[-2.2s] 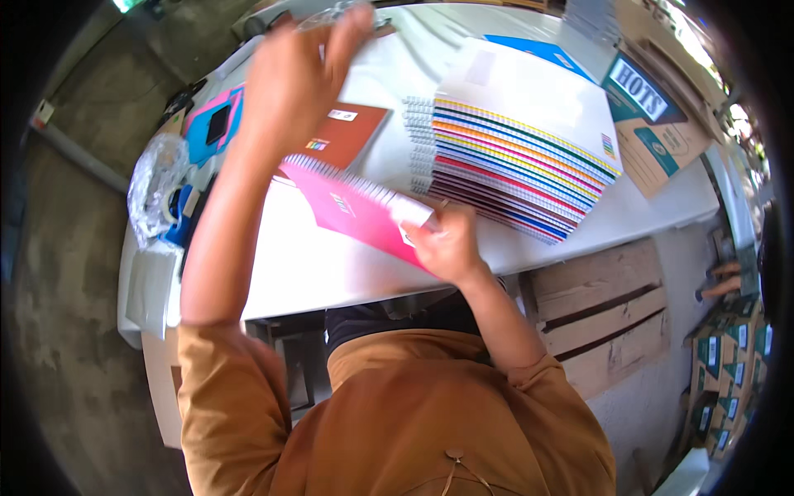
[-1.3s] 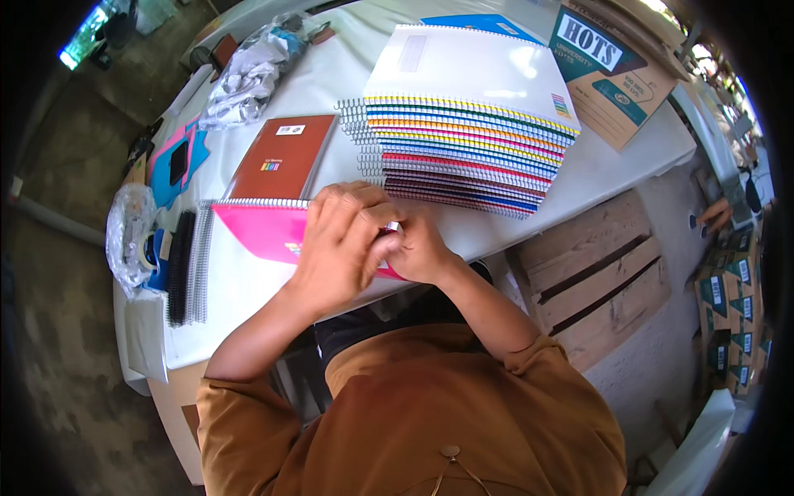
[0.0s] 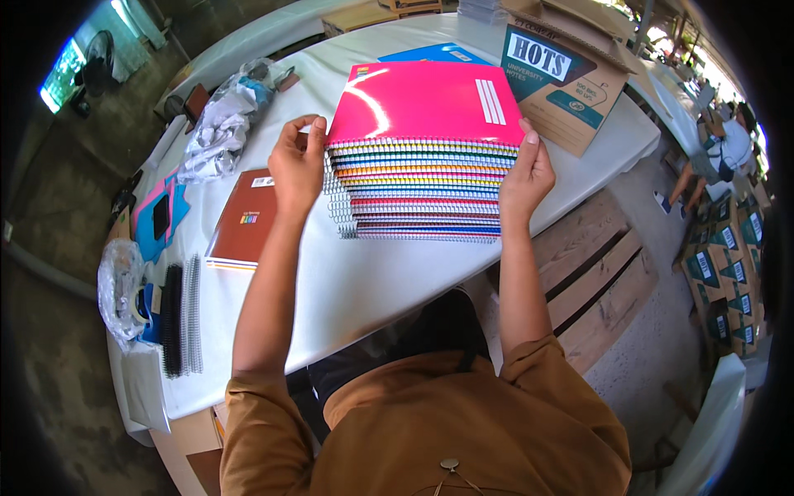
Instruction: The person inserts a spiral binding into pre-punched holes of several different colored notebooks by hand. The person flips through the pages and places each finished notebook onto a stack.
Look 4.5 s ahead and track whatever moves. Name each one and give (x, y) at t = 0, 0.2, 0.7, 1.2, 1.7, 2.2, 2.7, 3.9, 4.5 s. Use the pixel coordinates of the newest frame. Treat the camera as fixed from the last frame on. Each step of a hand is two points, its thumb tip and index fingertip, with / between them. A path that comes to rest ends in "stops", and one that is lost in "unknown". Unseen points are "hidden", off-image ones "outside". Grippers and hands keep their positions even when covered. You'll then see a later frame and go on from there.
brown notebook: (246, 219) (246, 219) (233, 230) (211, 318) (279, 298) (271, 298) (274, 284) (277, 285) (237, 308)
metal spiral binding coil: hidden hidden hidden hidden hidden (192, 296) (177, 288) (208, 279) (210, 282)
left hand: (322, 121)/(314, 124) (268, 199)/(261, 193) (219, 271)/(223, 267) (227, 363)/(191, 339) (282, 324)/(280, 309) (199, 290)/(191, 293) (191, 283)/(203, 285) (208, 276)/(204, 259) (218, 295)/(214, 275)
right hand: (530, 132)/(520, 122) (537, 164)/(543, 142) (371, 252)/(350, 246) (305, 271)/(298, 268) (364, 269)/(354, 256) (367, 254)/(360, 245) (370, 246)/(363, 235) (371, 259)/(363, 245) (371, 263)/(365, 253)

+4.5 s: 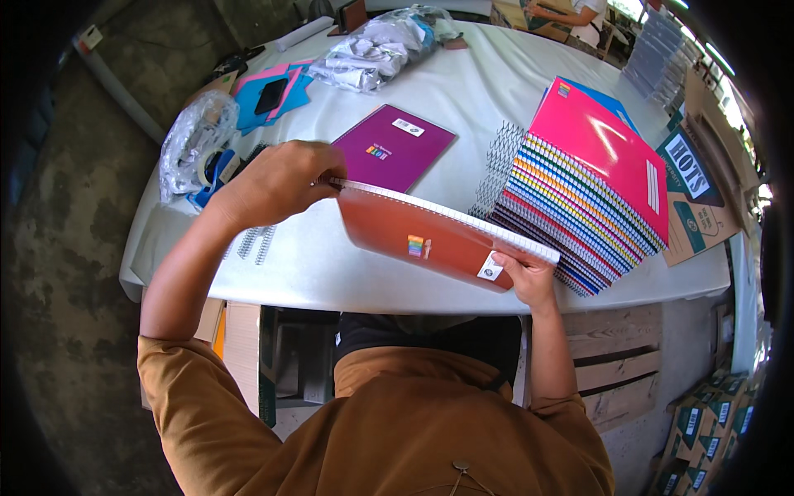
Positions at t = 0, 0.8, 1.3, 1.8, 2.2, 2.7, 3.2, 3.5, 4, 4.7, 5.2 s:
brown notebook: (437, 238) (424, 272) (415, 265) (427, 257) (439, 248) (438, 243) (428, 263) (441, 254) (435, 257) (450, 258) (451, 246)
metal spiral binding coil: (333, 182) (283, 201) (271, 193) (257, 212) (263, 214) (275, 189) (273, 190) (281, 197) (290, 182) (333, 204) (331, 183)
left hand: (334, 201)/(340, 179) (386, 286)/(334, 227) (372, 266)/(318, 186) (336, 153)/(315, 170) (347, 149)/(339, 168) (373, 146)/(324, 117) (386, 245)/(328, 166) (361, 160)/(348, 184) (395, 217)/(339, 136) (372, 218)/(363, 209) (348, 192)/(343, 185)
right hand: (494, 255)/(494, 243) (477, 291)/(476, 268) (474, 294)/(476, 268) (490, 271)/(488, 259) (497, 267)/(499, 248) (492, 267)/(491, 247) (484, 286)/(483, 260) (496, 270)/(496, 254) (487, 278)/(483, 255) (511, 268)/(511, 257) (516, 254)/(517, 238)

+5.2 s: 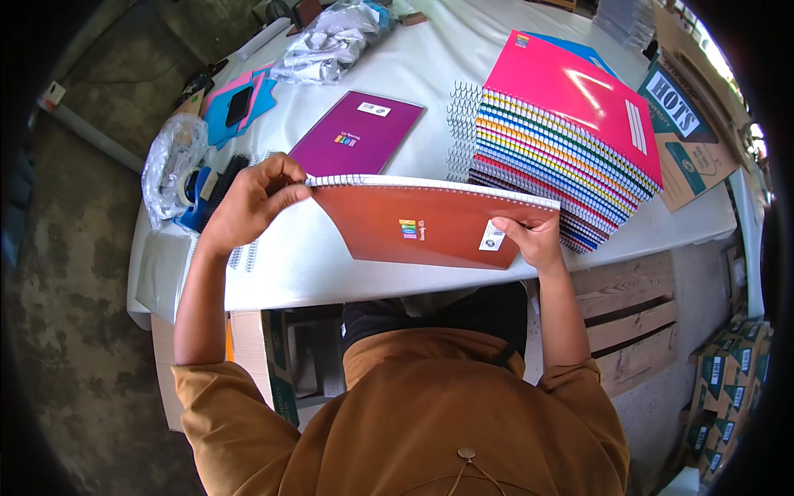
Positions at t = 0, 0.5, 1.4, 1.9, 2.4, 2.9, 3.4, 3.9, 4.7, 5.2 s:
brown notebook: (428, 222) (428, 222) (403, 250) (414, 255) (403, 239) (390, 231) (393, 234) (384, 227) (458, 237) (620, 43)
metal spiral binding coil: (292, 181) (282, 178) (276, 194) (301, 202) (322, 186) (334, 185) (359, 203) (380, 206) (461, 196) hidden
left hand: (308, 187)/(306, 180) (295, 160)/(291, 188) (394, 244)/(349, 192) (329, 244)/(246, 196) (420, 318)/(392, 252) (430, 283)/(376, 198) (445, 288)/(417, 227) (462, 326)/(444, 260) (457, 193)/(408, 81) (583, 58)/(622, 50)
right hand: (497, 220)/(496, 202) (500, 222)/(499, 206) (464, 271)/(459, 243) (456, 275)/(453, 247) (459, 269)/(458, 241) (447, 269)/(440, 241) (439, 269)/(433, 240) (432, 257)/(435, 216) (507, 243)/(522, 191) (640, 158)/(671, 157)

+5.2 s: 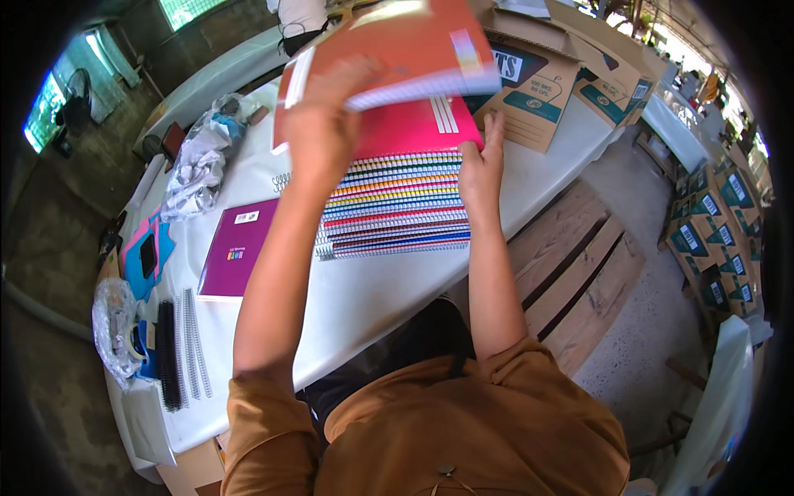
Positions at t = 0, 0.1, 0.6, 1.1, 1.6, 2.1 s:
brown notebook: (387, 56) (395, 117) (387, 122) stops
left hand: (350, 100)/(374, 68) (401, 145)/(402, 120) (300, 146)/(294, 160) (250, 266)/(245, 276) (234, 258)/(216, 258) (216, 265)/(217, 273)
right hand: (463, 138)/(498, 113) (477, 142)/(507, 117) (473, 122)/(472, 126) (344, 303)/(337, 277) (345, 308)/(336, 293) (341, 310)/(333, 297)

